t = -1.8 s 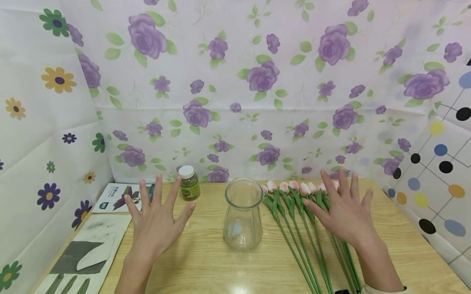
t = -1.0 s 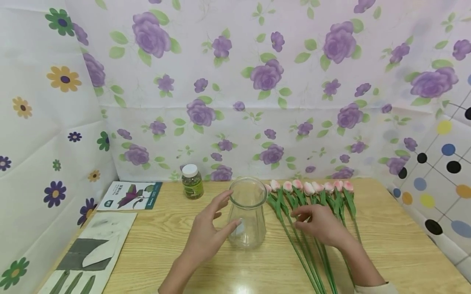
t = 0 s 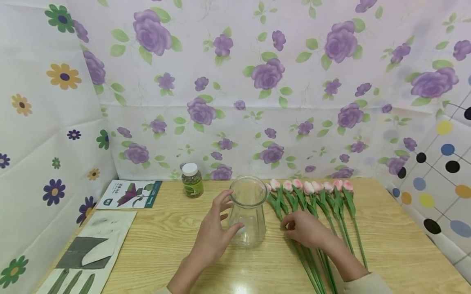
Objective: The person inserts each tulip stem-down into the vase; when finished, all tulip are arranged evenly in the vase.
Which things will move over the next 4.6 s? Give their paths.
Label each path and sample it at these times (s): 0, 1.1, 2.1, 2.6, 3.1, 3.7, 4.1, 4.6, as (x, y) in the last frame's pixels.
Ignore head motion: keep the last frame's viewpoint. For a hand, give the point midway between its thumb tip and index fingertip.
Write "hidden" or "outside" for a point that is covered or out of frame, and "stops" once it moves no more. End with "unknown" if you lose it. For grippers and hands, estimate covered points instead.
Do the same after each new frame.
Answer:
pink tulip with green stem: (287, 231) (285, 230) (282, 229) (284, 224) (284, 219) (284, 214) (283, 211) (284, 205)
right hand: (278, 230) (276, 232) (273, 227) (274, 217) (275, 213) (275, 208) (276, 204) (279, 195)

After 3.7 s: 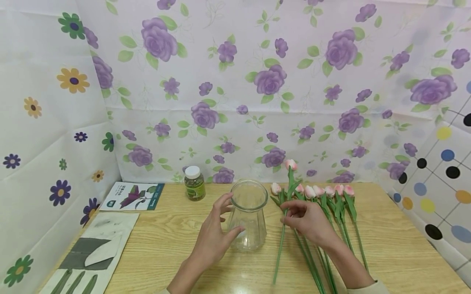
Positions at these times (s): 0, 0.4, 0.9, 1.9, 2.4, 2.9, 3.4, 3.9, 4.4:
pink tulip with green stem: (286, 217) (285, 214) (286, 207) (287, 181) (289, 174) (289, 173) (288, 170) (281, 163) (268, 167)
right hand: (276, 211) (278, 207) (281, 198) (282, 171) (284, 166) (283, 166) (281, 165) (271, 165) (255, 175)

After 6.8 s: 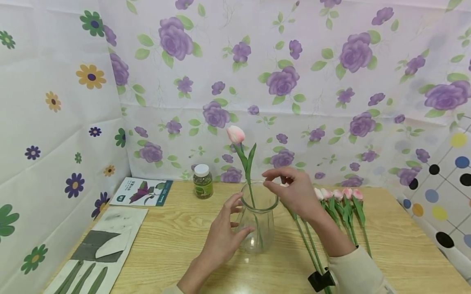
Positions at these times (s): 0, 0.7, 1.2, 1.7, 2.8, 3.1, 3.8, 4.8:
right hand: (261, 179) (289, 181) (298, 194) (298, 203) (295, 219) (294, 221) (292, 224) (289, 231)

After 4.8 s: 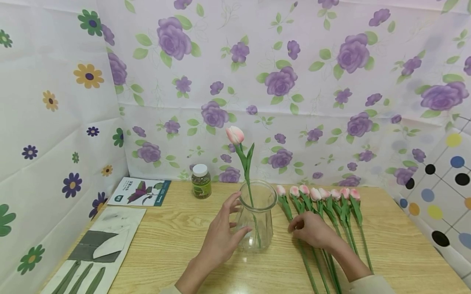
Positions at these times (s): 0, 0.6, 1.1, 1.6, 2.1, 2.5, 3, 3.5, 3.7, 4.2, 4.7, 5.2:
pink tulip with green stem: (297, 233) (294, 231) (293, 228) (293, 227) (293, 224) (294, 220) (294, 213) (298, 203) (299, 201) (299, 194) (301, 186) (299, 177)
right hand: (287, 231) (284, 226) (284, 220) (284, 219) (285, 217) (286, 212) (287, 204) (292, 194) (293, 191) (293, 185) (295, 177) (295, 170)

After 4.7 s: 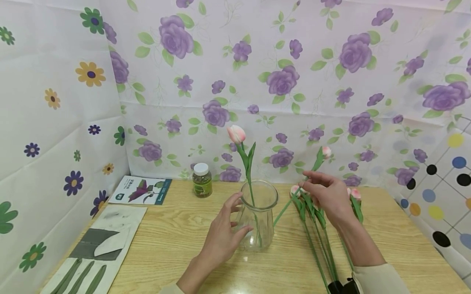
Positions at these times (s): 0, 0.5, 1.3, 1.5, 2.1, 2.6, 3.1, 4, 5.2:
pink tulip with green stem: (302, 185) (300, 177) (302, 172) (303, 169) (305, 164) (299, 158) (282, 166) (267, 175) (256, 185)
right hand: (296, 177) (296, 169) (296, 166) (296, 164) (292, 163) (283, 165) (271, 172) (259, 180) (256, 185)

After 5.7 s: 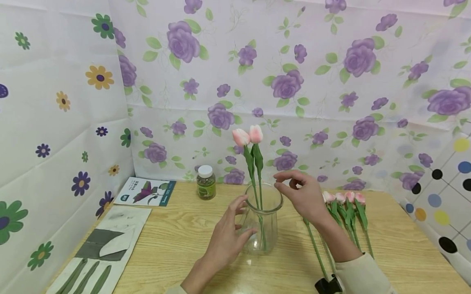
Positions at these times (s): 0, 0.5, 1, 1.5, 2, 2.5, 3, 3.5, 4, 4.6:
right hand: (271, 180) (293, 185) (302, 198) (305, 213) (305, 221) (304, 224) (303, 226) (301, 229) (299, 232) (298, 233)

